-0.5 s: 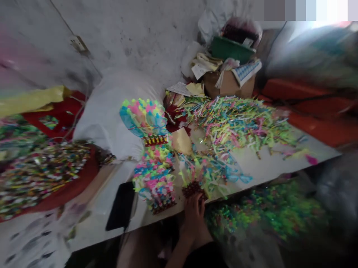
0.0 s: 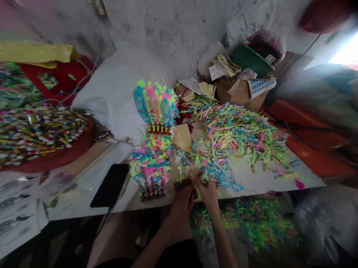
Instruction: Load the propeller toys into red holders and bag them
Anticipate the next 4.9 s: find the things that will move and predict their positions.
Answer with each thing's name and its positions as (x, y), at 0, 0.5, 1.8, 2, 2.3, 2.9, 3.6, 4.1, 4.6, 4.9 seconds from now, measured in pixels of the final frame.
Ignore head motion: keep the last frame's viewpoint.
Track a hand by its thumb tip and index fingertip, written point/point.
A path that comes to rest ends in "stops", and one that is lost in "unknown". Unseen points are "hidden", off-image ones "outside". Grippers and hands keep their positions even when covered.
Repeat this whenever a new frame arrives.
right hand: (197, 178)/(199, 174) (196, 178)/(196, 179) (197, 182)/(196, 179) (206, 188)/(206, 182) (215, 192)/(218, 188) (233, 186)/(235, 181) (218, 187)/(218, 183) (200, 185)/(202, 183) (194, 185)/(194, 189) (193, 183)/(192, 188)

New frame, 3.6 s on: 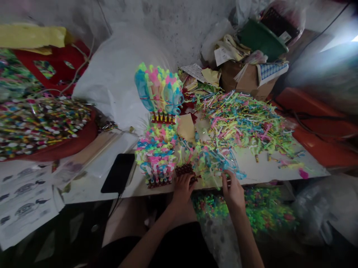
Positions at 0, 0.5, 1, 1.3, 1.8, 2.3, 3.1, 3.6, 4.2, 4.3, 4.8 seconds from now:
green propeller toy: hidden hidden hidden hidden hidden hidden (220, 181) (221, 181) (213, 179) (209, 176) (200, 169)
left hand: (195, 183)/(194, 177) (194, 179)/(194, 178) (194, 178)/(193, 177) (193, 177)/(192, 176) (195, 176)/(192, 176) (195, 177)/(192, 176) (198, 184)/(195, 180) (197, 184)/(196, 181) (196, 183)/(196, 182) stops
right hand: (222, 176)/(222, 172) (204, 173)/(207, 172) (198, 173)/(198, 178) (197, 172)/(197, 177) (206, 184)/(208, 179) (207, 178)/(203, 170) (219, 183)/(221, 187) (220, 184)/(222, 190) (208, 183)/(212, 182) (204, 181)/(207, 181) (198, 178)/(198, 180)

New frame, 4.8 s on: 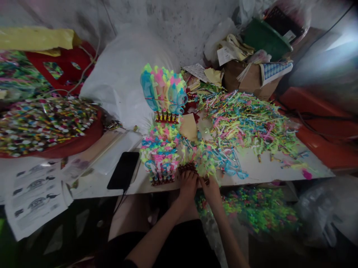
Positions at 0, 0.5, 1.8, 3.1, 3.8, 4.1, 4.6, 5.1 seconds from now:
red perforated holder: (187, 170) (188, 170) (193, 176) (195, 185) (195, 185) (194, 184) (196, 183) (196, 182)
left hand: (197, 180)/(198, 179) (195, 183)/(195, 178) (197, 195)/(197, 184) (201, 204)/(200, 190) (202, 199)/(202, 185) (200, 200)/(198, 184) (200, 193)/(198, 183) (201, 192)/(197, 184)
right hand: (201, 177)/(201, 178) (200, 174)/(201, 173) (230, 174)/(230, 168) (207, 180)/(206, 171) (198, 170)/(194, 164) (195, 170)/(191, 165) (206, 173)/(203, 163) (220, 169)/(219, 166)

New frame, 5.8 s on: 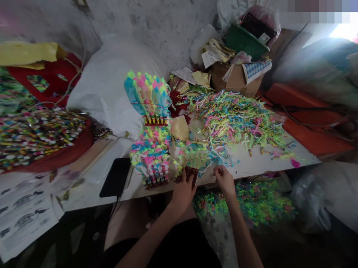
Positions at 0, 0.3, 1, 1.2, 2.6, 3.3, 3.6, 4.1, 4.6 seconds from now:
red perforated holder: (189, 176) (188, 176) (185, 180) (184, 180) (184, 181) (188, 178) stops
blue propeller toy: (219, 162) (222, 167) (192, 163) (192, 163) hidden hidden hidden hidden hidden
left hand: (195, 185)/(193, 174) (192, 194)/(189, 183) (188, 196)/(187, 187) (187, 195)/(187, 187) (189, 194)/(187, 186) (195, 153)/(199, 145) (197, 152)/(195, 150) (197, 154)/(198, 148) (192, 152)/(194, 147)
right hand: (214, 168)/(214, 171) (213, 179)/(222, 181) (189, 174)/(187, 176) (187, 173)/(185, 174) (183, 171)/(181, 175) unknown

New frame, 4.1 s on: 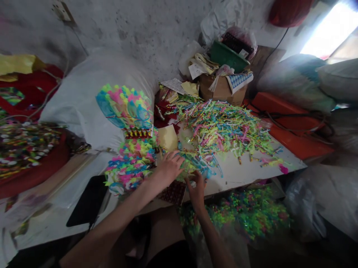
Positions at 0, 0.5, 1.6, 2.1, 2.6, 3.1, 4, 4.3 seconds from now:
blue propeller toy: hidden hidden hidden (217, 162) (182, 186) (177, 188) (170, 178) (167, 174)
left hand: (183, 167)/(183, 161) (177, 165)/(179, 160) (179, 181)/(187, 172) (171, 238)/(181, 231) (161, 240)/(170, 230) (158, 236)/(166, 226) (169, 213)/(170, 196) (167, 212)/(166, 196)
right hand: (187, 178)/(191, 172) (185, 178)/(184, 180) (205, 175)/(207, 171) (223, 167)/(226, 163) (187, 191)/(187, 185) (186, 190)/(186, 186) (170, 187)/(167, 179) (168, 184)/(165, 176)

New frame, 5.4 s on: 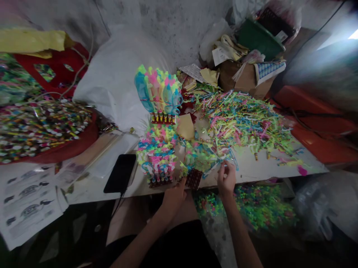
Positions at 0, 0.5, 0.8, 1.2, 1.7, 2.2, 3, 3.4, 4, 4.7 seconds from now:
left hand: (182, 192)/(184, 179) (181, 191)/(185, 178) (181, 193)/(185, 178) (182, 194)/(183, 180) (178, 195)/(183, 187) (179, 194)/(183, 186) (192, 160)/(192, 158) (186, 164)/(186, 161) (188, 172)/(194, 161) (193, 209)/(200, 206)
right hand: (222, 167)/(222, 161) (214, 162)/(211, 160) (225, 165)/(224, 160) (189, 182)/(188, 176) (186, 178)/(185, 178) (186, 178)/(185, 180) (193, 173)/(190, 174) (194, 174)/(193, 176) (212, 174)/(210, 174) (228, 175)/(223, 175)

